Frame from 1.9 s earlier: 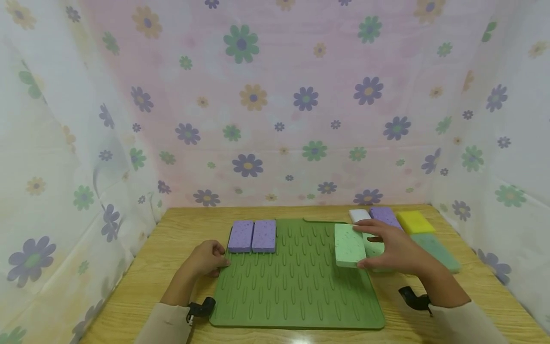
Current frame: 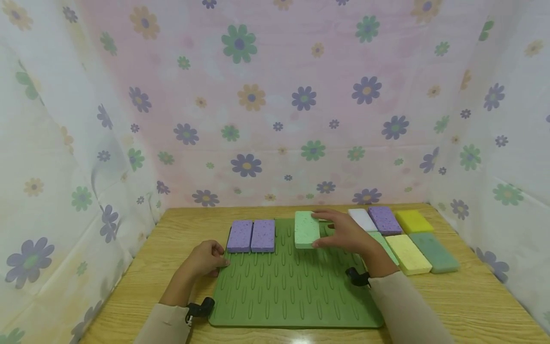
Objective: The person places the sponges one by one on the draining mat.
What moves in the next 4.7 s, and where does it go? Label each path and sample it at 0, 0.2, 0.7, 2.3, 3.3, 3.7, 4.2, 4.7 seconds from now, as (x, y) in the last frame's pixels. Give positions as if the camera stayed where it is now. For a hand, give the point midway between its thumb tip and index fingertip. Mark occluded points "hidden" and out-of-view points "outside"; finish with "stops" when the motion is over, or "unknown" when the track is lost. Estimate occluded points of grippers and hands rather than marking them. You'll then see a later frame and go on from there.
light green speckled sponge: (307, 229) (303, 228) (297, 229) (290, 235) stops
right hand: (317, 230) (313, 229) (306, 229) (299, 236) stops

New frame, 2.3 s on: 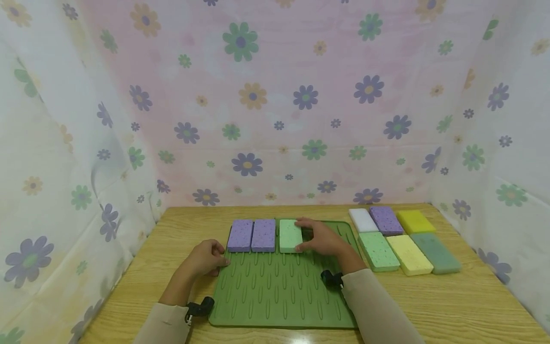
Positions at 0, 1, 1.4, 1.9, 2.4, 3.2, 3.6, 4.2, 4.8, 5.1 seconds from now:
right hand: (299, 236) (297, 239) (297, 239) (297, 237) (298, 237) (307, 234) (318, 232) (342, 230) (373, 229) (394, 229)

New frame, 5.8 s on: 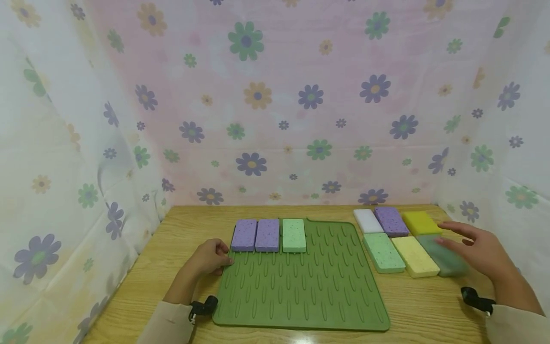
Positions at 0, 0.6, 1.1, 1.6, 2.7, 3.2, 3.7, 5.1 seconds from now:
dark green sponge: (443, 255) (443, 255) (443, 255) (442, 255) (445, 257) (445, 256) (447, 254) (448, 231)
right hand: (444, 232) (453, 241) (449, 247) (448, 247) (449, 246) (448, 246) (451, 240) (448, 216)

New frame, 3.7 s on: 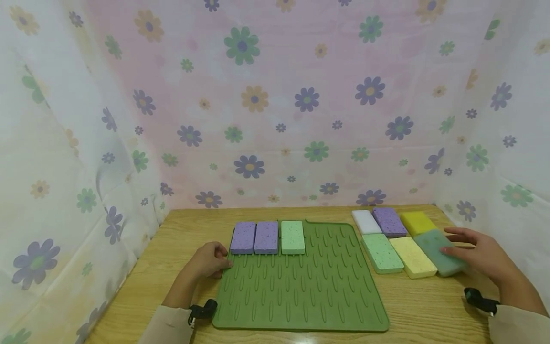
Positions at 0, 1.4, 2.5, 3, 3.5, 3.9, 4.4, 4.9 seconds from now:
dark green sponge: (440, 252) (437, 230) (400, 220) (382, 217) (369, 217) (353, 222) (339, 225) (327, 229)
right hand: (448, 239) (445, 215) (408, 206) (391, 204) (377, 204) (360, 208) (347, 213) (339, 217)

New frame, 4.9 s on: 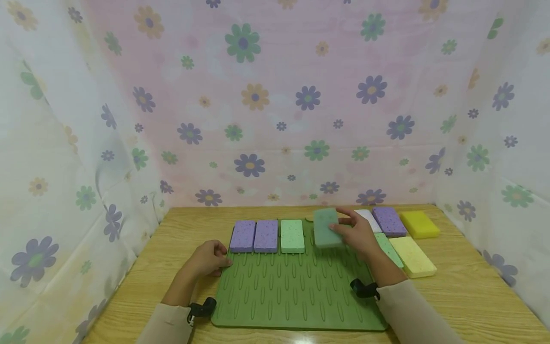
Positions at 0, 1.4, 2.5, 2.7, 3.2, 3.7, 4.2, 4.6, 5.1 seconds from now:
dark green sponge: (327, 228) (317, 237) stops
right hand: (339, 216) (329, 230) (331, 236) (331, 236) (331, 237) (333, 235) (339, 232) (353, 232) (383, 234)

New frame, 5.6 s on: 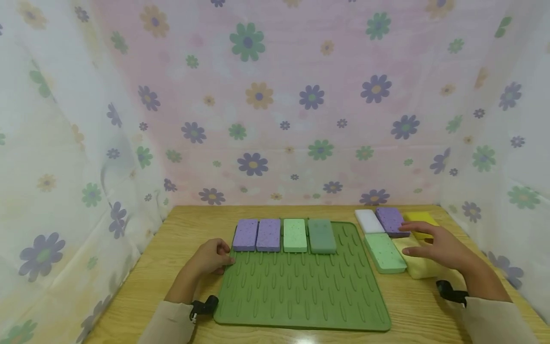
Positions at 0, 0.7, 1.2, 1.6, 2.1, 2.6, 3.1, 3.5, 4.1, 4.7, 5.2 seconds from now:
pale yellow sponge: (417, 261) (415, 258) (414, 257) (414, 257) (414, 258) (415, 255) (412, 250) (404, 245) (385, 236) (367, 232) (357, 232)
right hand: (408, 239) (416, 251) (417, 255) (417, 256) (417, 257) (419, 253) (417, 248) (409, 243) (392, 235) (374, 232) (364, 232)

